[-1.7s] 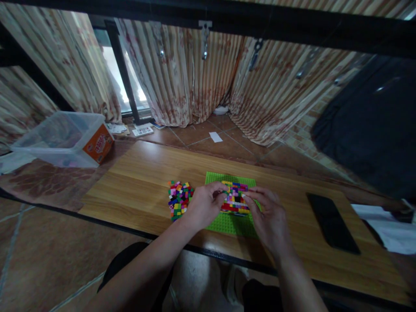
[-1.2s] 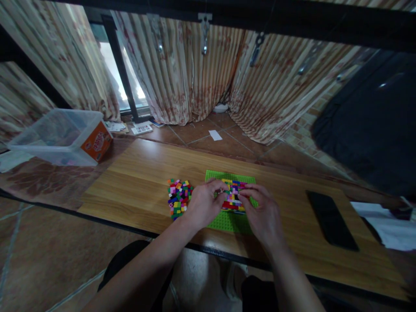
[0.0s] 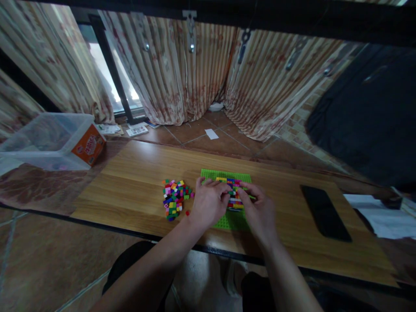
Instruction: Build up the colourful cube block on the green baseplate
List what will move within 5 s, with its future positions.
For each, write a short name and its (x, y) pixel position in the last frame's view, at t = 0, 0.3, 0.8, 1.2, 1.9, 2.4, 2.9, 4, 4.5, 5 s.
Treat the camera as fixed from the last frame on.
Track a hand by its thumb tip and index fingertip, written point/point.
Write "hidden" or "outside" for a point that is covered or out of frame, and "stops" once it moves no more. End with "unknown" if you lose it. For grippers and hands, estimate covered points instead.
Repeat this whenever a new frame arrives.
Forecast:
left hand: (227, 194)/(231, 194) (227, 194)/(231, 191) (228, 194)/(231, 191) (203, 188)/(210, 186) (187, 195)/(189, 197) (219, 194)/(220, 198) (229, 195)/(225, 198) (219, 197)/(228, 197) (220, 197)/(228, 199) (210, 190)/(217, 189)
right hand: (240, 189)/(238, 184) (234, 188)/(238, 181) (233, 188)/(238, 181) (237, 187)/(238, 182) (245, 184)/(245, 181) (234, 193)/(229, 188) (228, 196)/(222, 196) (224, 193)/(224, 192) (237, 186)/(240, 180) (229, 186)/(233, 177)

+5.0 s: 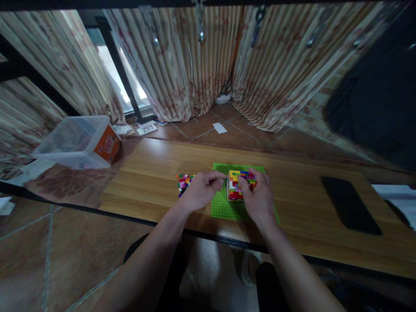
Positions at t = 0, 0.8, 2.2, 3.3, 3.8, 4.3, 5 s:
small red brick: hidden (203, 208) (253, 188) hidden hidden hidden hidden
small magenta brick: hidden hidden hidden hidden (218, 178) (236, 183) (255, 184)
left hand: (224, 182)/(230, 182) (202, 167)/(207, 167) (209, 173)/(213, 174) (202, 187)/(209, 187) (216, 180)/(220, 182) (235, 187)/(243, 172) (216, 170)/(221, 162)
right hand: (242, 178)/(246, 169) (199, 210)/(201, 208) (253, 187)/(251, 187) (256, 183)/(257, 182) (268, 177)/(266, 176) (242, 188)/(240, 183) (259, 184)/(257, 184)

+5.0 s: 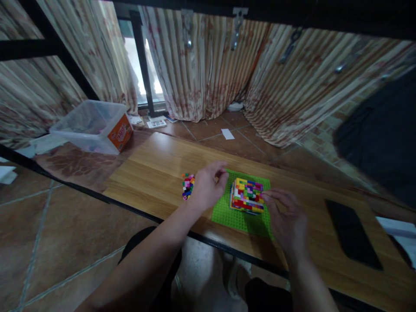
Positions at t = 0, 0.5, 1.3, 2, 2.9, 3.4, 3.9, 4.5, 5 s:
small pale pink brick: hidden hidden hidden hidden (240, 186) (245, 188) (246, 190) (252, 191) (243, 192)
small yellow brick: hidden hidden hidden hidden (238, 182) (240, 187) (242, 189) hidden hidden
left hand: (225, 175)/(230, 167) (226, 182)/(232, 179) (194, 177)/(198, 178) (198, 183)/(203, 181) (241, 185)/(239, 181) (249, 193)/(243, 190) (251, 194)/(246, 193) (236, 190)/(235, 192) (241, 207)/(248, 200)
right hand: (265, 196)/(262, 196) (256, 199)/(254, 199) (253, 197)/(256, 196) (261, 192)/(260, 191) (240, 195)/(241, 189) (250, 191)/(244, 187) (249, 194)/(244, 192) (254, 193)/(252, 191) (245, 190)/(244, 189)

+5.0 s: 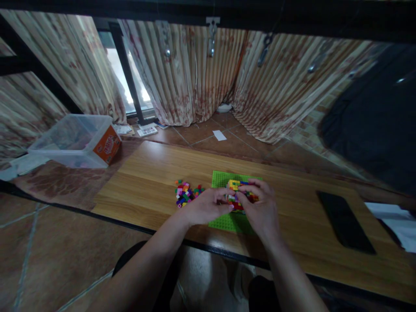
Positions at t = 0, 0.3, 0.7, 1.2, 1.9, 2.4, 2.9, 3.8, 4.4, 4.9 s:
left hand: (236, 210)/(242, 202) (237, 210)/(243, 201) (237, 210)/(243, 202) (232, 201)/(233, 186) (232, 197)/(233, 185) (223, 192)/(230, 188) (224, 204)/(240, 199) (226, 203)/(238, 198) (225, 200)/(237, 198) (228, 193)/(235, 192)

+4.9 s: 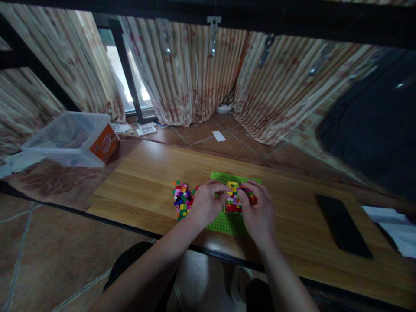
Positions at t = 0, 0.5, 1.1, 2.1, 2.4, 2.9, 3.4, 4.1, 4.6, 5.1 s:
small bright pink brick: hidden hidden hidden hidden hidden (213, 196) (227, 194) (235, 197) (246, 199) (244, 198)
small orange brick: hidden hidden hidden hidden hidden (212, 192) (219, 194) (230, 197) (222, 189) (226, 192)
small green brick: hidden hidden hidden hidden hidden (211, 188) (222, 192) (225, 194) (219, 189) (223, 192)
left hand: (226, 195)/(233, 194) (227, 195)/(233, 193) (228, 191)/(230, 193) (190, 195)/(196, 195) (189, 195)/(194, 198) (209, 194)/(212, 193) (226, 199)/(228, 193) (228, 198)/(233, 200) (221, 192)/(223, 194) (224, 195)/(225, 197)
right hand: (242, 191)/(241, 186) (238, 192)/(239, 185) (236, 190)/(238, 186) (251, 191)/(247, 188) (248, 190)/(245, 188) (231, 200)/(229, 193) (231, 197)/(228, 196) (240, 196)/(234, 198) (249, 201)/(246, 201) (245, 199)/(244, 199)

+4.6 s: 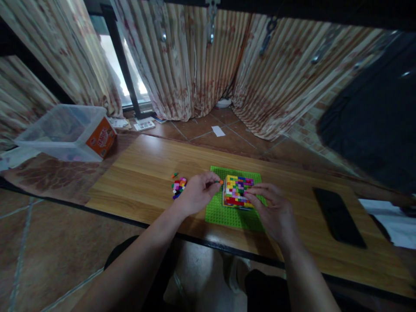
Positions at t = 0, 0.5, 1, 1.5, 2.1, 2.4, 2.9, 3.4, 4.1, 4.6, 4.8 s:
small orange brick: (221, 183) (225, 185) (229, 187) (233, 190) (237, 190) (244, 192) (239, 191) (239, 193) hidden hidden hidden
small green brick: (218, 183) (222, 185) (224, 186) (230, 188) (233, 191) (225, 184) (226, 185) (224, 186) (228, 188) (230, 187) hidden
left hand: (220, 186)/(222, 188) (223, 189)/(224, 190) (226, 191)/(227, 191) (231, 194)/(236, 194) (235, 193)/(235, 195) (225, 186)/(231, 189) (227, 188)/(232, 188) (227, 190)/(226, 188) (231, 191)/(230, 190) stops
right hand: (248, 195)/(245, 194) (243, 192)/(243, 192) (243, 193)/(243, 195) (237, 193)/(233, 188) (241, 193)/(236, 191) (248, 193)/(245, 192) (243, 193)/(239, 193) (243, 194)/(239, 195) (243, 194)/(238, 194) (251, 187)/(247, 184) (250, 188)/(246, 185)

